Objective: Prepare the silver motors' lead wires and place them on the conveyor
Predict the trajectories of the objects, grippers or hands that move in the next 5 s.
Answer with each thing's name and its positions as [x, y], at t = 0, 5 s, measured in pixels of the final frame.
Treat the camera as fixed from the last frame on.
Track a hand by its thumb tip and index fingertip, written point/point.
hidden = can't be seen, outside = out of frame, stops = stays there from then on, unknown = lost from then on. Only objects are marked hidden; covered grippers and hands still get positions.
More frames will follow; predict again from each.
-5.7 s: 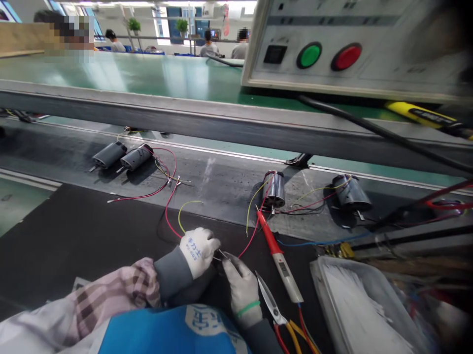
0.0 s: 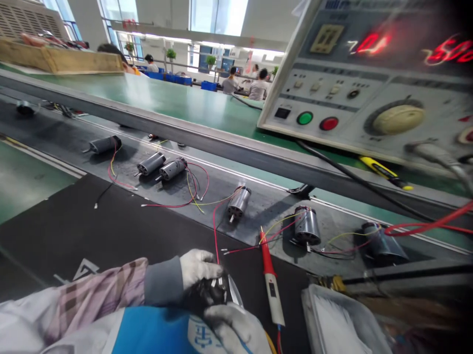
silver motor with lead wires: [173, 170] [178, 283]
black test clip with blue lead: [214, 293] [263, 262]
right hand: [216, 319]/[205, 313] [208, 270]/[210, 250]

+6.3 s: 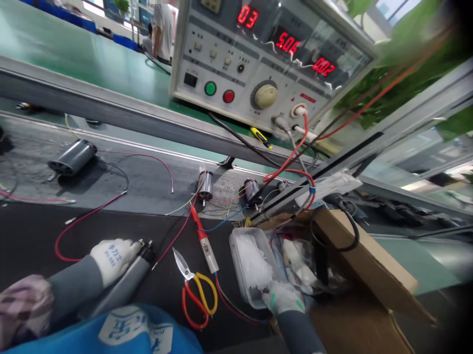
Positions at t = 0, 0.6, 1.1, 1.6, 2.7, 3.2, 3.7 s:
silver motor with lead wires: [129, 280] [79, 286] [101, 262] [107, 250] [111, 252] [104, 243] [120, 259]
white cable tie: hidden [147, 276] [156, 235] [148, 242] [151, 235] [140, 237] [146, 231]
left hand: [131, 254]/[136, 249] [136, 247]/[136, 245] [138, 243]/[150, 236] [142, 237]/[146, 236] [137, 248]/[137, 245] [139, 251]/[140, 251] [151, 263]/[148, 264]
right hand: [267, 295]/[270, 292] [171, 268]/[166, 267] [148, 242]/[147, 244] [146, 243]/[145, 243] [163, 226]/[163, 236] [149, 220]/[149, 224] [148, 213]/[144, 213]

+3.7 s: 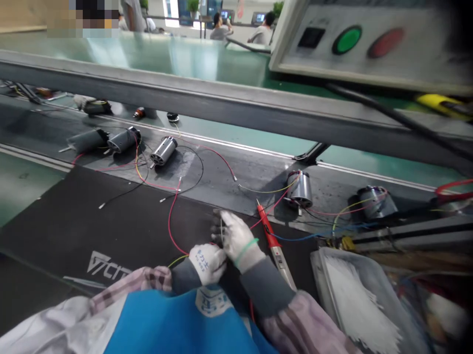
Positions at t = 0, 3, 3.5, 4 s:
silver motor with lead wires: [214, 264] [228, 178] stops
black test clip with blue lead: [281, 239] hidden [218, 280] [222, 285]
left hand: [223, 263]/[219, 261] [192, 267]/[182, 270] [236, 249]/[225, 253] [236, 256]/[230, 259]

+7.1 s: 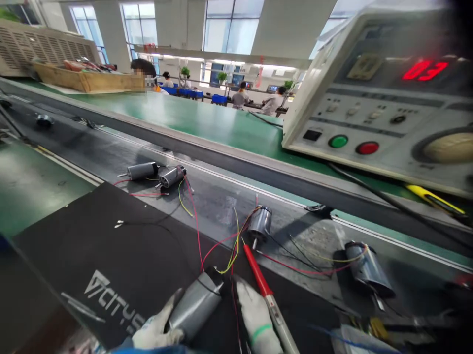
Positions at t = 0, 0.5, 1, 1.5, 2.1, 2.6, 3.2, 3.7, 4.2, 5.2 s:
silver motor with lead wires: [196, 305] [215, 317] [208, 319] [200, 321] [196, 320] [200, 328] [196, 323] [210, 316] [210, 316] [214, 313]
white cable tie: hidden hidden hidden hidden hidden hidden [231, 329] [238, 292] [235, 296] [237, 291]
left hand: [180, 324]/[179, 287] [226, 341]/[218, 294] unknown

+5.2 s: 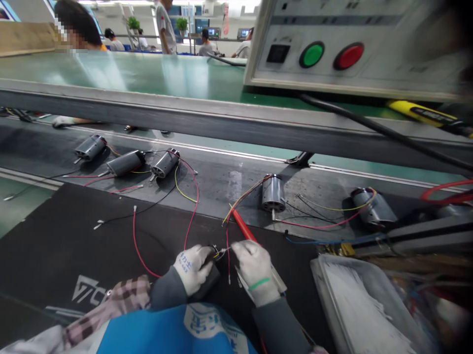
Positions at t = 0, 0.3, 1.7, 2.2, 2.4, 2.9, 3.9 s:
silver motor with lead wires: [206, 273] [207, 271] [211, 274] [204, 289] [203, 290] [200, 290] [207, 242]
scissors with red and yellow handles: [268, 310] [268, 310] [268, 310] [262, 309] [262, 306] [242, 302] hidden
white cable tie: [225, 250] [223, 252] [219, 239] [203, 231] [201, 231] [215, 239] hidden
left hand: [210, 260]/[214, 252] [211, 261]/[213, 256] [216, 278]/[217, 273] [213, 242]/[213, 246] [212, 240]/[213, 245] [218, 243]/[222, 243] unknown
right hand: [237, 241]/[234, 252] [225, 255]/[221, 239] [251, 266]/[246, 254] [277, 343]/[274, 295] [263, 331]/[262, 288] [244, 325]/[240, 284] [216, 248]/[212, 247]

